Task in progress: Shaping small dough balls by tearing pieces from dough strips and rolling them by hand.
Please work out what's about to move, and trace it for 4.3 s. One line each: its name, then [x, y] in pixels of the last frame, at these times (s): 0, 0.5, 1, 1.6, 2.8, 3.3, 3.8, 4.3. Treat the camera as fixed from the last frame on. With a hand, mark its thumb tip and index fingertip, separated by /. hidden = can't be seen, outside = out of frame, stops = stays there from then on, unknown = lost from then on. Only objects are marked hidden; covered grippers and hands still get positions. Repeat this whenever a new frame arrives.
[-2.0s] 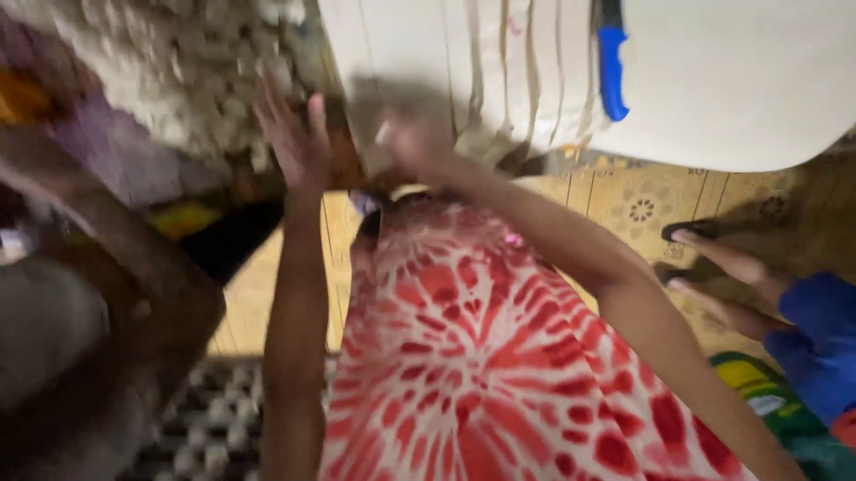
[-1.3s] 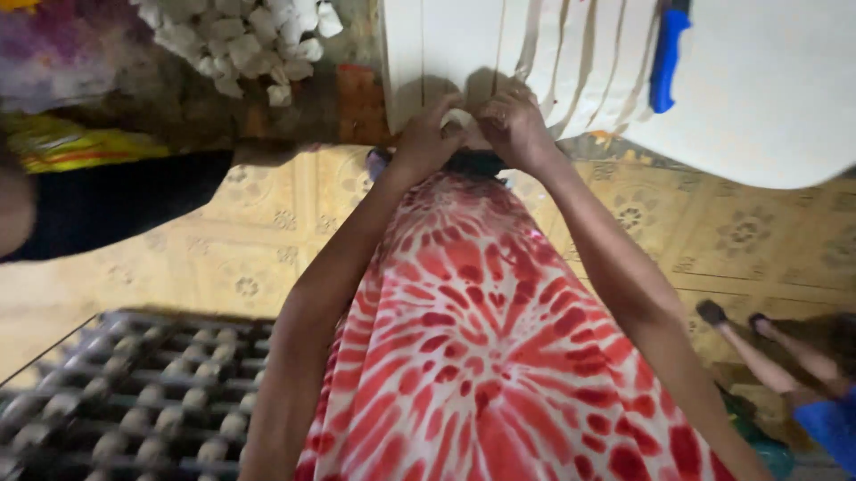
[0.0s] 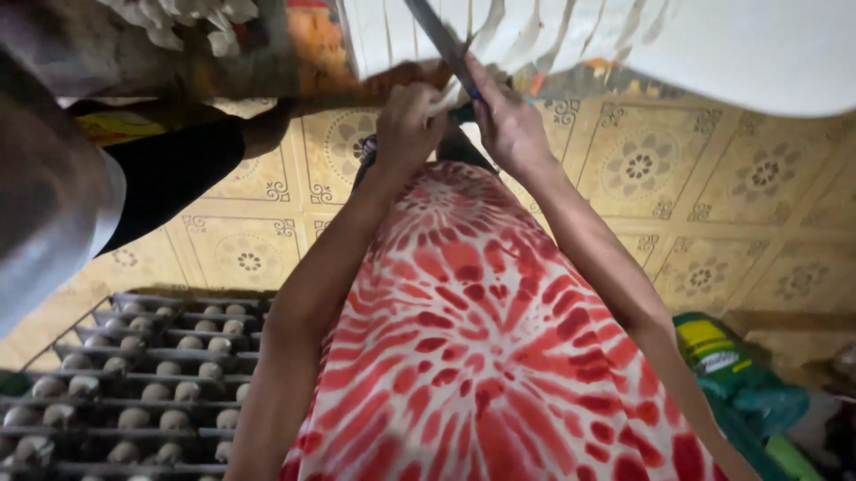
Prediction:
blue-handled knife: [441, 40] [514, 108] outside stops
long dough strip: [484, 47] outside outside outside outside outside outside hidden
small lump of dough: [439, 103] [327, 163] [396, 111] [407, 65] [394, 47] [361, 50] [399, 36] hidden
left hand: [439, 111]/[438, 103] [317, 158]/[315, 142] [391, 101]/[385, 77] [392, 40]/[408, 71] [378, 21]/[395, 37] outside [387, 3]/[393, 60] [350, 14]/outside
right hand: [477, 104]/[472, 61] [498, 190]/[512, 155] [375, 174]/[372, 98] [408, 103]/[395, 46] [395, 86]/[392, 48] [350, 82]/[326, 32] [397, 87]/[407, 43] outside

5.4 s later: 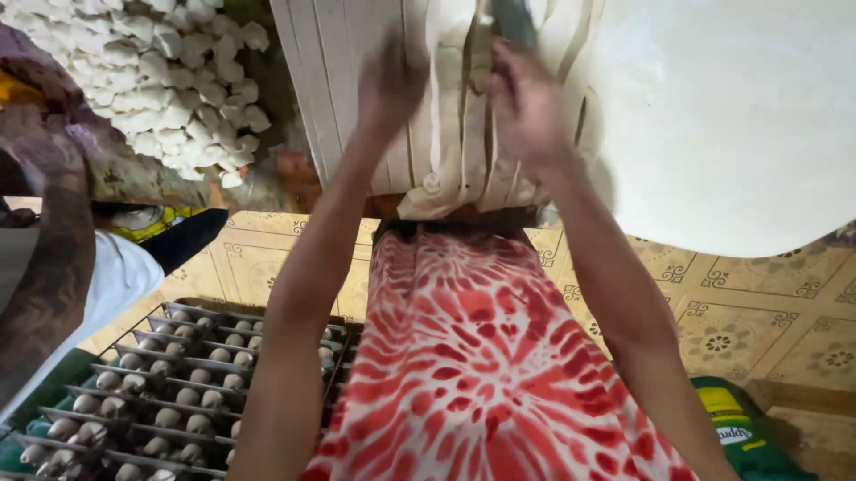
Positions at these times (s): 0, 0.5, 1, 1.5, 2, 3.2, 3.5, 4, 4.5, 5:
long dough strip: [445, 94] [400, 153] [261, 269] [306, 285] [390, 271] [285, 247] [327, 238] [292, 271] [228, 299] [273, 266]
right hand: [496, 70]/[494, 42] [457, 100]/[444, 95] [316, 245]/[308, 215] [407, 229]/[397, 215] [447, 198]/[435, 196] [480, 270]/[472, 250] [414, 211]/[381, 175] [362, 214]/[339, 198] [368, 205]/[346, 181] [280, 290]/[253, 271]

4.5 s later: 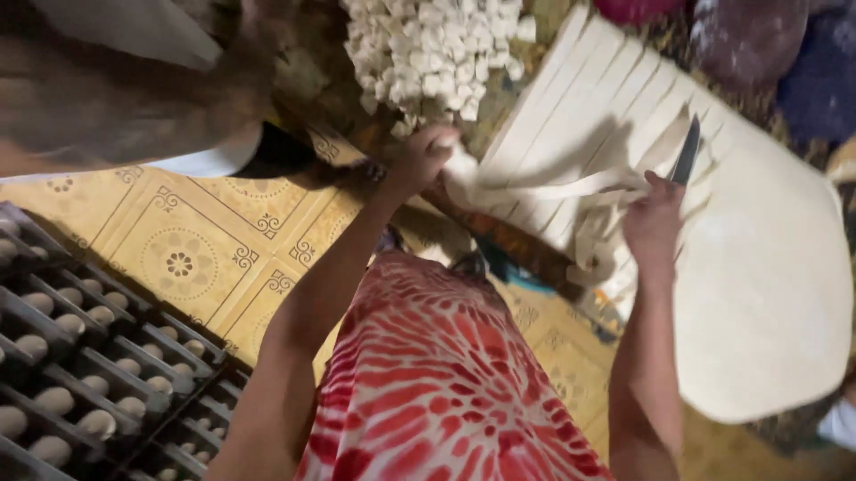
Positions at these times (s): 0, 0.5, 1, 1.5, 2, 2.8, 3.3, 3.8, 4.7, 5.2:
long dough strip: [542, 191] [577, 188] [556, 183] [566, 183] [559, 188] [561, 184] [563, 187] [580, 189] [586, 187] [573, 186]
left hand: [457, 143]/[462, 123] [462, 199]/[459, 192] [454, 175]/[442, 206] [446, 176]/[440, 150] [440, 174]/[433, 203] [451, 173]/[441, 197] [452, 192]/[453, 194] [460, 141]/[439, 118] [470, 162]/[459, 124] [476, 174]/[465, 184]
right hand: [639, 201]/[642, 176] [473, 227]/[469, 196] [441, 229]/[455, 215] [449, 188]/[449, 159] [446, 227]/[455, 222] [443, 228]/[457, 223] [449, 229]/[447, 201] [450, 201]/[470, 194] [472, 197]/[476, 172] [466, 221]/[472, 209]

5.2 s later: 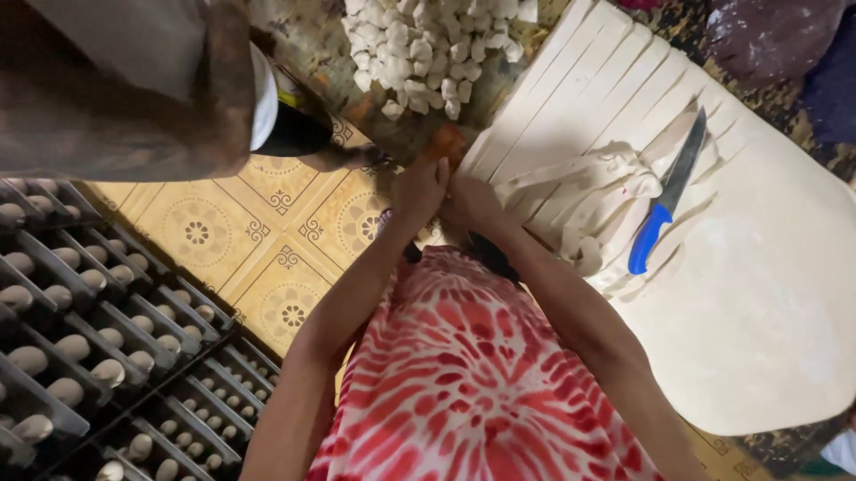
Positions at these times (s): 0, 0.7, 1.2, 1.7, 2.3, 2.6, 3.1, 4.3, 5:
left hand: [446, 154]/[439, 166] [445, 163]/[443, 180] [453, 120]/[439, 92] [453, 152]/[446, 175] [459, 170]/[454, 151] [459, 148]/[451, 167] [458, 150]/[461, 127] [469, 149]/[457, 172] [475, 155]/[461, 173]
right hand: [439, 203]/[448, 192] [442, 204]/[445, 176] [439, 168]/[444, 158] [443, 198]/[455, 188] [457, 191]/[457, 156] [450, 193]/[454, 187] [477, 160]/[474, 165] [460, 205]/[472, 189] [465, 203]/[477, 183]

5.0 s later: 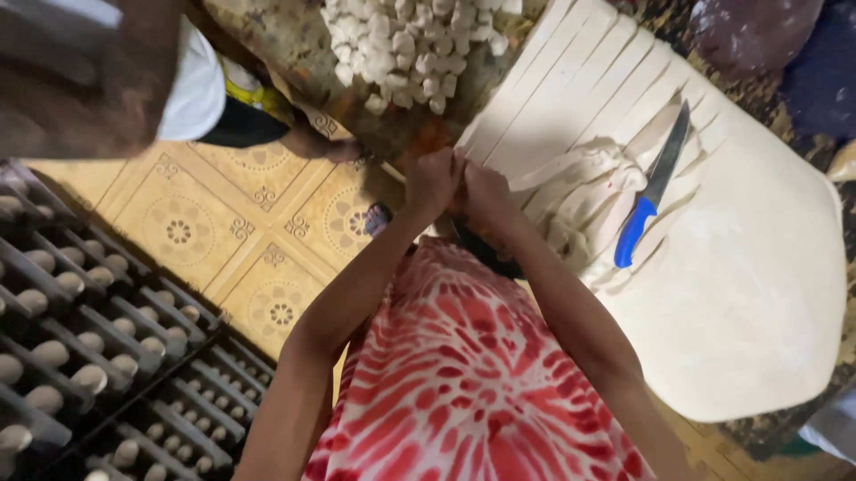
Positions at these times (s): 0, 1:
left hand: [462, 153]/[449, 171] [439, 110]/[435, 124]
right hand: [453, 202]/[465, 181] [435, 206]/[438, 202]

